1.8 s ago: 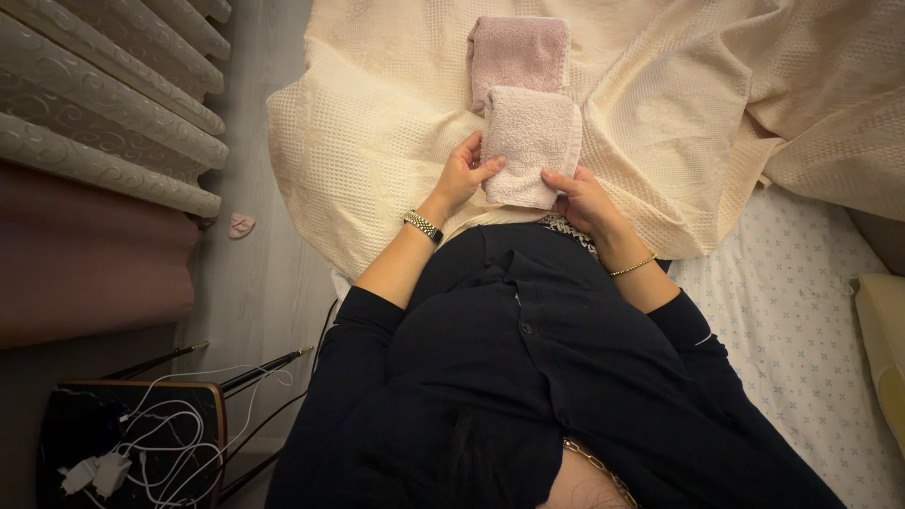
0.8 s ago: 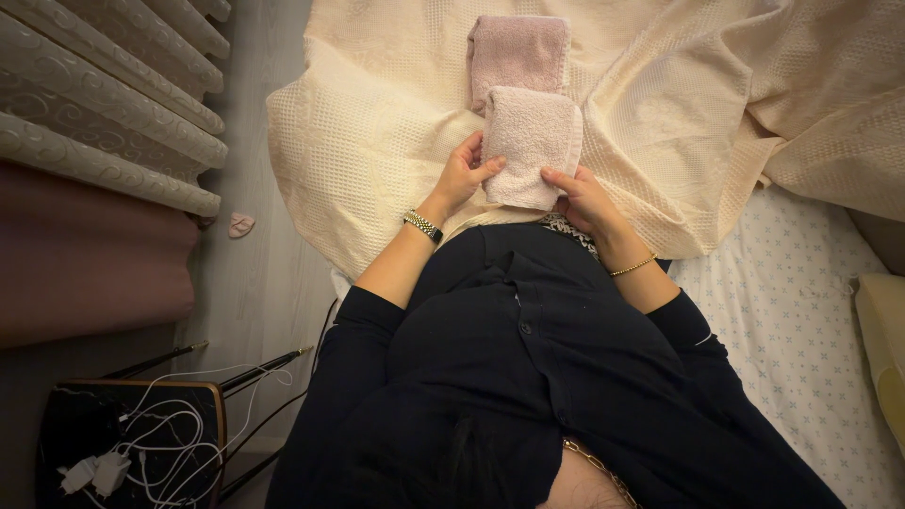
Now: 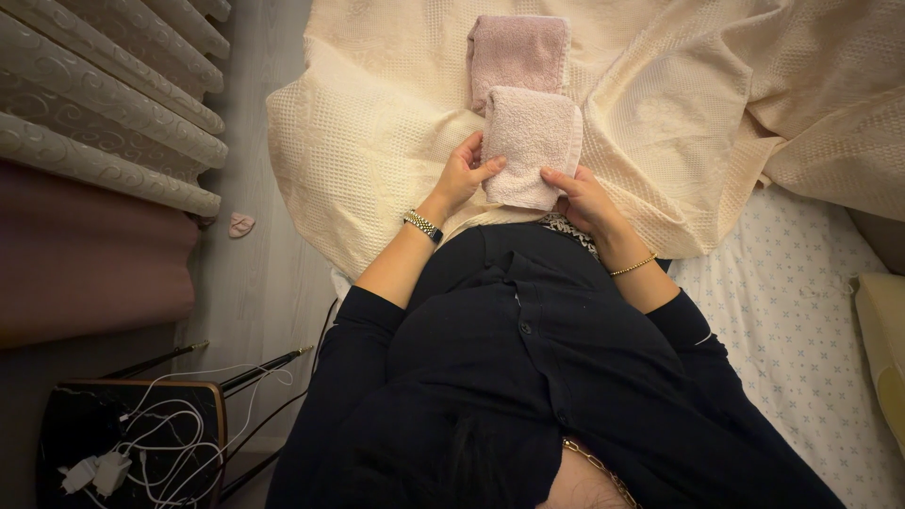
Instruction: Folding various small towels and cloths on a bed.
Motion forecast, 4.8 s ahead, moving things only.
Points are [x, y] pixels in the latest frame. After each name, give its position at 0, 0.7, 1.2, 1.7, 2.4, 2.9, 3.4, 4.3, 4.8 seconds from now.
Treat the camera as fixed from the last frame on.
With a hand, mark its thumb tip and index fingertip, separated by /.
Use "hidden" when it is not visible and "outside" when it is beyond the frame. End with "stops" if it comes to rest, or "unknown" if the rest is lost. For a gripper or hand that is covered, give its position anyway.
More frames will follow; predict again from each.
pale pink terry towel: [533, 146] [542, 138] [542, 47] [538, 58] [532, 68] [536, 71] [535, 71] [518, 94] [553, 146]
left hand: [505, 162]/[504, 134] [480, 138]/[469, 109] [460, 126]/[460, 118] [464, 123]/[465, 117] [471, 130]/[475, 128] [478, 135]/[479, 133] [479, 136]/[479, 135] [503, 143]/[483, 119] [525, 187]/[526, 187]
right hand: [546, 169]/[535, 161] [556, 156]/[548, 146] [561, 52]/[553, 49] [542, 89]/[571, 68] [544, 117]/[558, 88] [545, 114]/[561, 91] [547, 108]/[557, 97] [530, 138]/[532, 110] [566, 160]/[607, 139]

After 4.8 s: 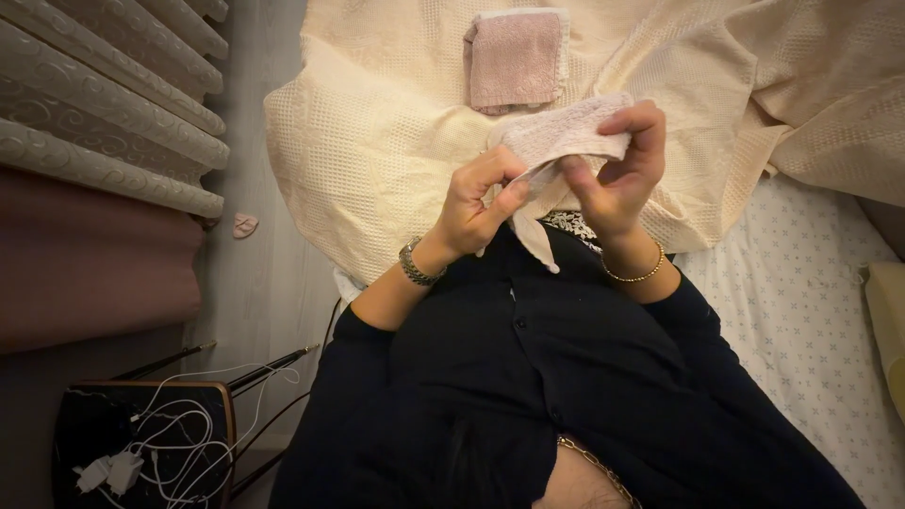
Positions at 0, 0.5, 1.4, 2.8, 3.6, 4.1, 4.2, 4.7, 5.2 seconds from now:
pale pink terry towel: [552, 144] [546, 142] [538, 145] [552, 332] [536, 350] [536, 351] [556, 308] [668, 185] [646, 190]
left hand: [524, 187]/[525, 186] [533, 187]/[539, 179] [320, 132]/[305, 125] [356, 254]/[377, 217] [540, 205]/[537, 169] [551, 198]/[524, 139] [529, 288]/[576, 248] [545, 282]/[510, 252] [513, 261]/[500, 236]
right hand: [566, 158]/[606, 135] [528, 203]/[610, 76] [757, 107]/[756, 96] [837, 220]/[790, 212] [567, 198]/[573, 177] [559, 206]/[560, 188] [630, 158]/[644, 138] [812, 156]/[870, 141] [785, 188]/[810, 179]

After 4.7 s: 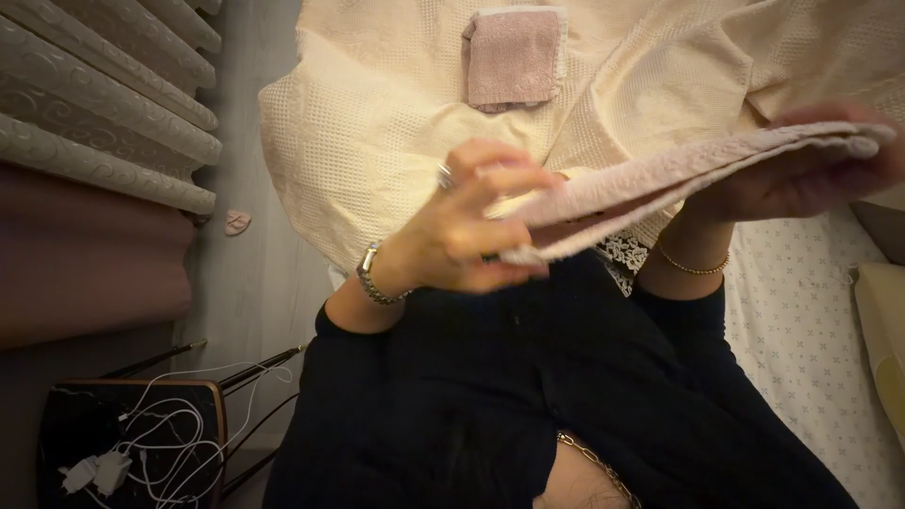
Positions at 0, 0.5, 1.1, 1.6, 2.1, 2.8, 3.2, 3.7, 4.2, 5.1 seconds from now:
pale pink terry towel: [665, 181] [642, 186] [649, 192] [565, 189] [619, 215] [618, 164] [559, 164] [560, 138] [557, 139] [519, 155]
left hand: [543, 277]/[508, 247] [511, 256]/[498, 231] [495, 241]/[457, 242] [417, 192]/[332, 185] [522, 224]/[537, 166] [467, 148]/[492, 161] [459, 127]/[482, 121] [487, 153]/[470, 92] [467, 144]/[448, 128] [431, 111]/[468, 109]
right hand: [806, 153]/[863, 138] [779, 185]/[803, 176] [825, 203]/[813, 166] [848, 198]/[841, 207] [879, 201]/[874, 191] [755, 121]/[700, 123] [663, 119]/[643, 112] [644, 130]/[680, 80] [648, 128]/[676, 117] [617, 120]/[590, 113]

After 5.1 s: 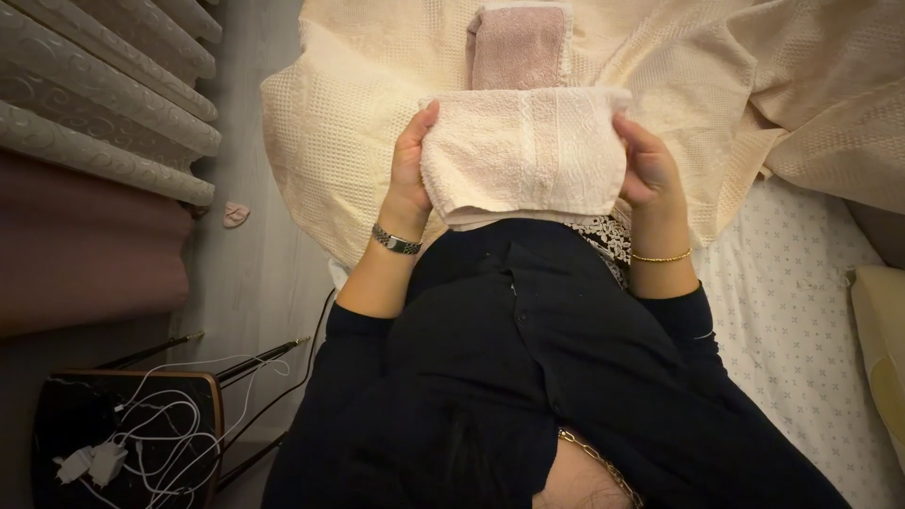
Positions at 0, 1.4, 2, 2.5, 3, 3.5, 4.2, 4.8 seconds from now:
pale pink terry towel: [523, 153] [533, 110] [534, 107] [521, 140] [528, 154] stops
dusty pink lace-trimmed towel: [519, 48] [519, 48] [519, 48] [519, 48] [519, 48] [527, 40] [545, 80] [567, 90]
left hand: [435, 106]/[473, 105] [539, 206]/[520, 118] [470, 112]/[500, 104] [481, 154]/[465, 107] [492, 160]/[483, 113] [493, 158]/[483, 114] [505, 155]/[493, 113] [461, 124]/[462, 116]
right hand: [621, 120]/[594, 112] [526, 184]/[555, 116] [523, 150]/[515, 112] [508, 192]/[480, 171] [546, 87]/[556, 69] [543, 67]/[547, 72] [515, 155]/[517, 146] [581, 120]/[580, 111]

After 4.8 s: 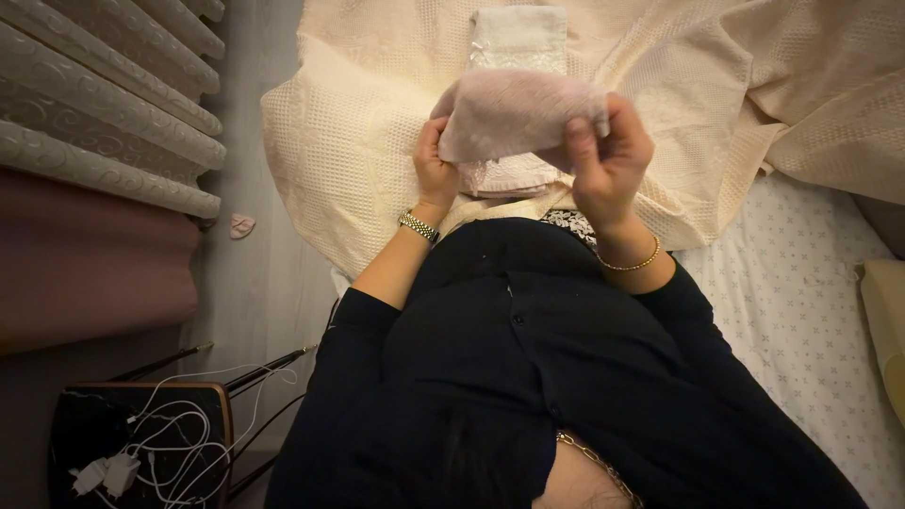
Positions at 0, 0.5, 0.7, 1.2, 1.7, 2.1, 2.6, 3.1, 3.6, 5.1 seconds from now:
dusty pink lace-trimmed towel: [518, 113] [559, 97] [564, 105] [518, 129] [515, 129] [549, 140] [558, 166] [539, 175] [554, 133] [651, 100]
left hand: [457, 132]/[457, 124] [417, 129]/[412, 109] [412, 131]/[405, 117] [502, 156]/[501, 142] [498, 145]/[504, 131] [453, 126]/[468, 123] [267, 144]/[255, 118] [248, 118]/[231, 131] [513, 116]/[494, 112] [565, 229]/[583, 195]
right hand: [571, 126]/[570, 116] [681, 79]/[697, 79] [706, 80]/[731, 71] [523, 163]/[530, 128] [510, 176]/[507, 153] [673, 122]/[676, 119] unknown

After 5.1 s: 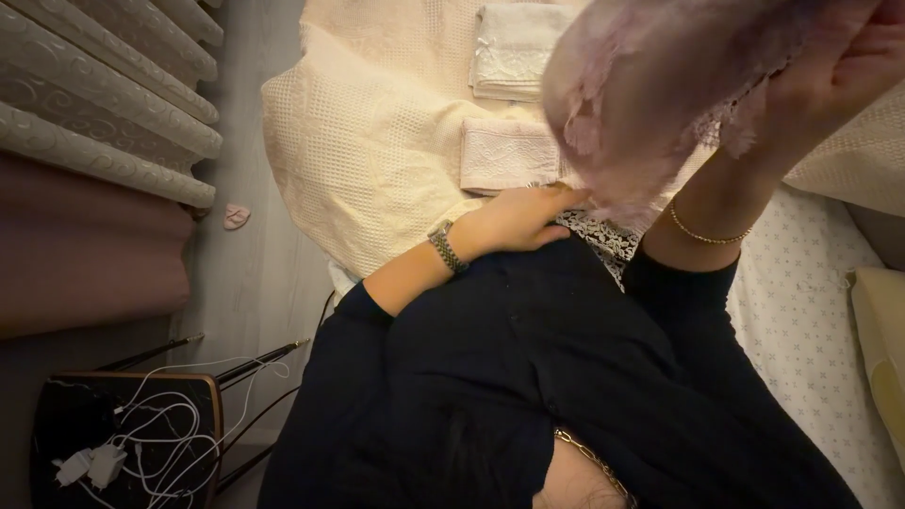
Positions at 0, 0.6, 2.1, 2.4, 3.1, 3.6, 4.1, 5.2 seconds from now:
dusty pink lace-trimmed towel: [658, 92] [620, 161] [573, 172] [599, 153] [629, 143] [619, 129] [598, 163] [527, 154]
left hand: [564, 225]/[583, 191] [512, 148]/[526, 121] [552, 140]/[566, 116] [555, 150]/[547, 120] [515, 127]/[538, 144] [452, 93]/[476, 96] [545, 167]/[549, 135] [424, 84]/[449, 63]
right hand: outside [863, 118]/[859, 92] [575, 157]/[608, 68] [638, 108]/[650, 93] [761, 101]/[770, 101] [791, 89]/[794, 99] [638, 162]/[651, 142] [661, 99]/[609, 79]

